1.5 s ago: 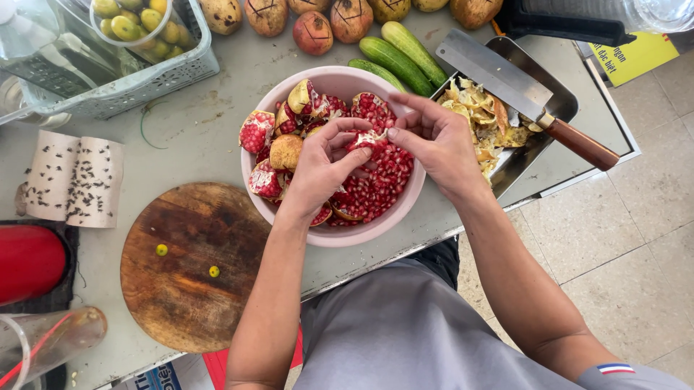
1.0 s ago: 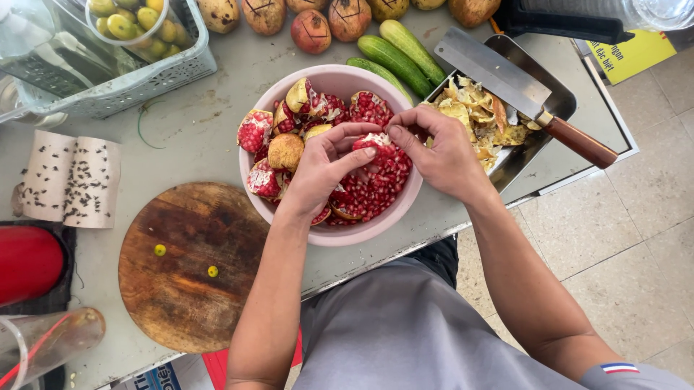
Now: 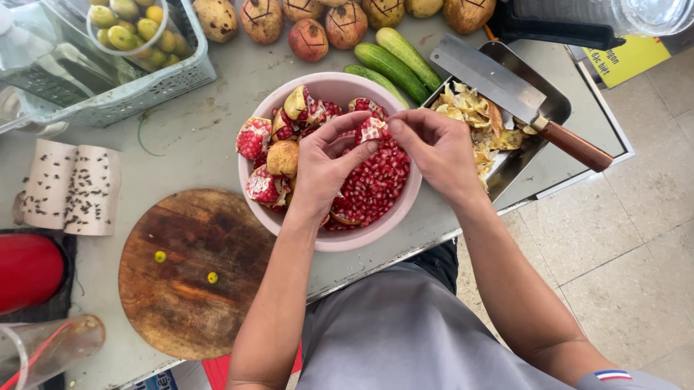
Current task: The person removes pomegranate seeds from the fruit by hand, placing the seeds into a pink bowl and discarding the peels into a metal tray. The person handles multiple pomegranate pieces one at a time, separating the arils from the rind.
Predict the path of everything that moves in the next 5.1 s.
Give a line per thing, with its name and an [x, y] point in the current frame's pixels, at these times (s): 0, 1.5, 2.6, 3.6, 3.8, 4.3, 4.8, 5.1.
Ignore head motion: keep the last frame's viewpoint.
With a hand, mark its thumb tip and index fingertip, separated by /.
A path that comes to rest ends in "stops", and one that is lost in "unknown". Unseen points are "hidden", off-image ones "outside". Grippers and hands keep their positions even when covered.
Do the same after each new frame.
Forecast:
small pomegranate piece with white pith: [372, 132] [355, 128] [352, 124] [355, 129] [357, 130] [351, 125] stops
left hand: [373, 147]/[370, 114] [358, 137]/[353, 111] [352, 133]/[348, 112] [361, 141]/[355, 113] [361, 141]/[355, 113] [351, 135]/[349, 112] [350, 133]/[349, 111] [349, 132]/[343, 111]
right hand: [396, 127]/[392, 123] [380, 117]/[367, 123] [369, 125]/[364, 122] [381, 116]/[367, 124] [374, 123]/[367, 122] [376, 124]/[369, 114] [372, 124]/[366, 121] [378, 120]/[369, 116]

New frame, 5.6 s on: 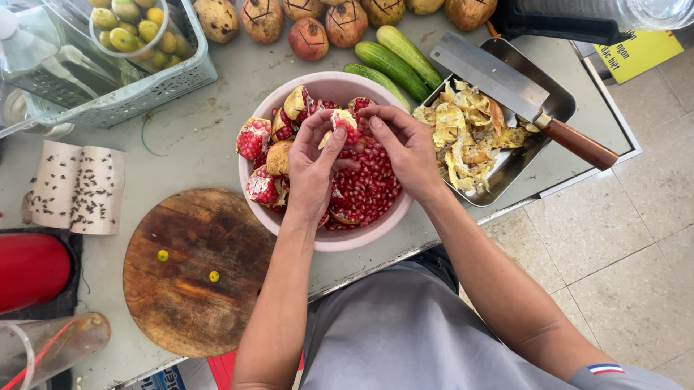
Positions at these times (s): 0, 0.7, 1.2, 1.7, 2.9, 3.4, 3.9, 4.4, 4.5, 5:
small pomegranate piece with white pith: [344, 124] [348, 124] [350, 127] [347, 123] [353, 128] [354, 129] [352, 135] [354, 129] [353, 130] [351, 134]
left hand: [341, 131]/[336, 112] [347, 137]/[337, 113] [355, 141]/[346, 113] [344, 135]/[341, 114] [347, 136]/[345, 116] [353, 139]/[348, 115] [339, 128]/[342, 121] [359, 144]/[351, 121] stops
right hand: [375, 124]/[364, 115] [378, 120]/[364, 113] [371, 127]/[365, 115] [383, 119]/[371, 110] [379, 122]/[369, 113] [376, 122]/[364, 120] [376, 126]/[365, 114] [368, 128]/[361, 117] [366, 129]/[359, 119] [363, 130]/[360, 122]

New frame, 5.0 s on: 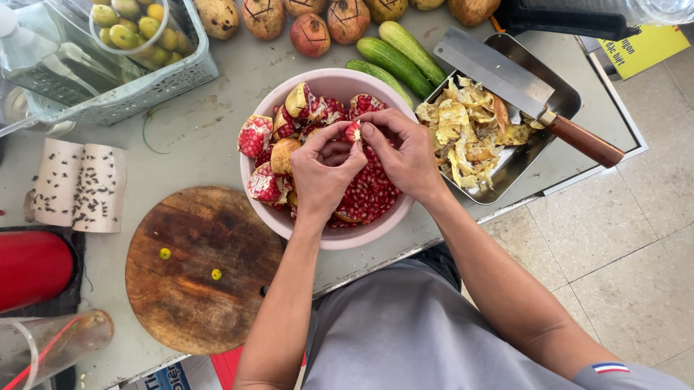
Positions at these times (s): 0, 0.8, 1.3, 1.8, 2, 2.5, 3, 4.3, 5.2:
small pomegranate piece with white pith: [354, 132] [352, 128] [347, 124] [355, 118] [352, 122] [358, 126] [358, 126] [351, 128] [351, 130]
left hand: [360, 146]/[352, 124] [344, 134]/[345, 112] [343, 136]/[342, 108] [347, 132]/[342, 110] [349, 133]/[345, 113] [355, 138]/[352, 123] [354, 139]/[352, 125] [344, 135]/[345, 121] [348, 138]/[344, 117]
right hand: [365, 128]/[362, 120] [374, 124]/[363, 112] [377, 123]/[363, 111] [367, 133]/[365, 105] [369, 130]/[362, 109] [366, 128]/[362, 115] [359, 133]/[357, 114] [375, 122]/[356, 111] [367, 125]/[359, 121]

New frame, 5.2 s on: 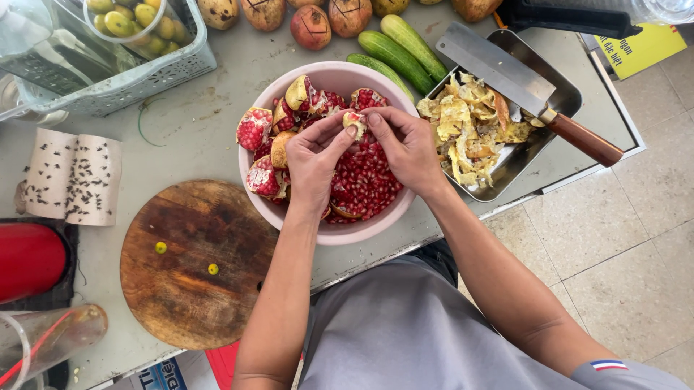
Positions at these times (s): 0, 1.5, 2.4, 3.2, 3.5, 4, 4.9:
small pomegranate piece with white pith: [355, 124] [359, 131] [398, 129] hidden hidden hidden hidden
pomegranate wedge with yellow rind: hidden hidden [321, 141] [326, 142] [327, 130] [343, 129] [346, 122]
left hand: [351, 131]/[348, 111] [354, 131]/[353, 115] [387, 113]/[389, 96] [346, 154]/[324, 118] [336, 135]/[323, 114] [328, 104]/[343, 113] [341, 103]/[348, 110]
right hand: [371, 119]/[362, 114] [369, 124]/[362, 110] [400, 133]/[397, 114] [393, 133]/[389, 121] [385, 140]/[379, 125] [362, 131]/[360, 117] [389, 104]/[378, 102]

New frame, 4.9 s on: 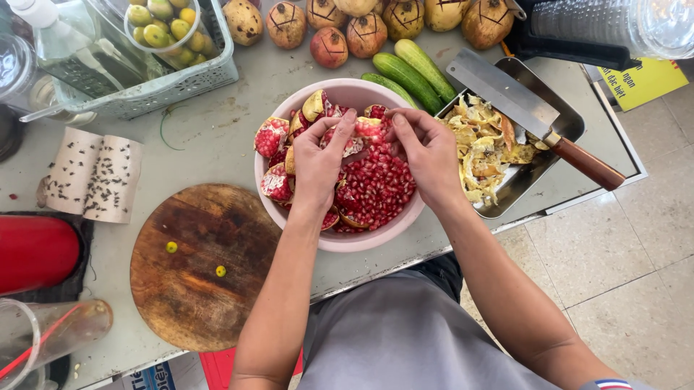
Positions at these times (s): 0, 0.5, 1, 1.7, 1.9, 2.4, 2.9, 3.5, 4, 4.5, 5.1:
pomegranate wedge with yellow rind: [356, 134] [355, 133] [367, 122] [362, 136] [364, 138] [367, 137] [375, 141] stops
left hand: [352, 116]/[358, 123] [354, 118]/[359, 121] [357, 125]/[358, 112] [348, 126]/[347, 122] [355, 128]/[351, 124] [354, 128]/[350, 126] [367, 135]/[365, 126] [370, 133]/[368, 128] [370, 132]/[369, 130] [373, 138]/[369, 132] [368, 146]/[363, 119]
right hand: [397, 120]/[387, 117] [385, 126]/[380, 117] [384, 128]/[380, 111] [383, 130]/[377, 118] [380, 133]/[376, 124] [390, 130]/[382, 124] [391, 128]/[381, 126] [383, 139]/[378, 130] [384, 139]/[379, 127] [388, 137]/[381, 131] [383, 134]/[381, 129]

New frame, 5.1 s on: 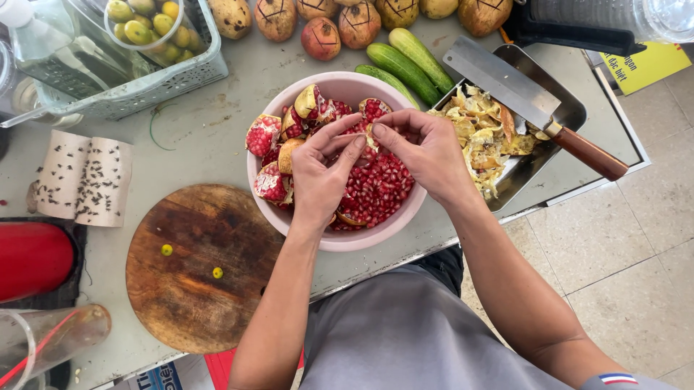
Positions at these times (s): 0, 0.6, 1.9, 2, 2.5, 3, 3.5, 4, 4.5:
pomegranate wedge with yellow rind: [370, 140] [365, 141] [357, 133] [356, 132] [359, 135] stops
left hand: [363, 143]/[357, 116] [353, 139]/[349, 115] [337, 132]/[332, 108] [335, 130]/[332, 107] [339, 131]/[338, 112] [335, 129]/[340, 115] [340, 130]/[344, 118] [350, 134]/[351, 122] [345, 136]/[350, 121]
right hand: [378, 131]/[376, 126] [377, 138]/[373, 125] [381, 145]/[373, 130] [375, 141]/[371, 127] [374, 132]/[374, 124] [385, 124]/[380, 118] [374, 137]/[372, 125] [378, 123]/[373, 116] [377, 130]/[372, 123]

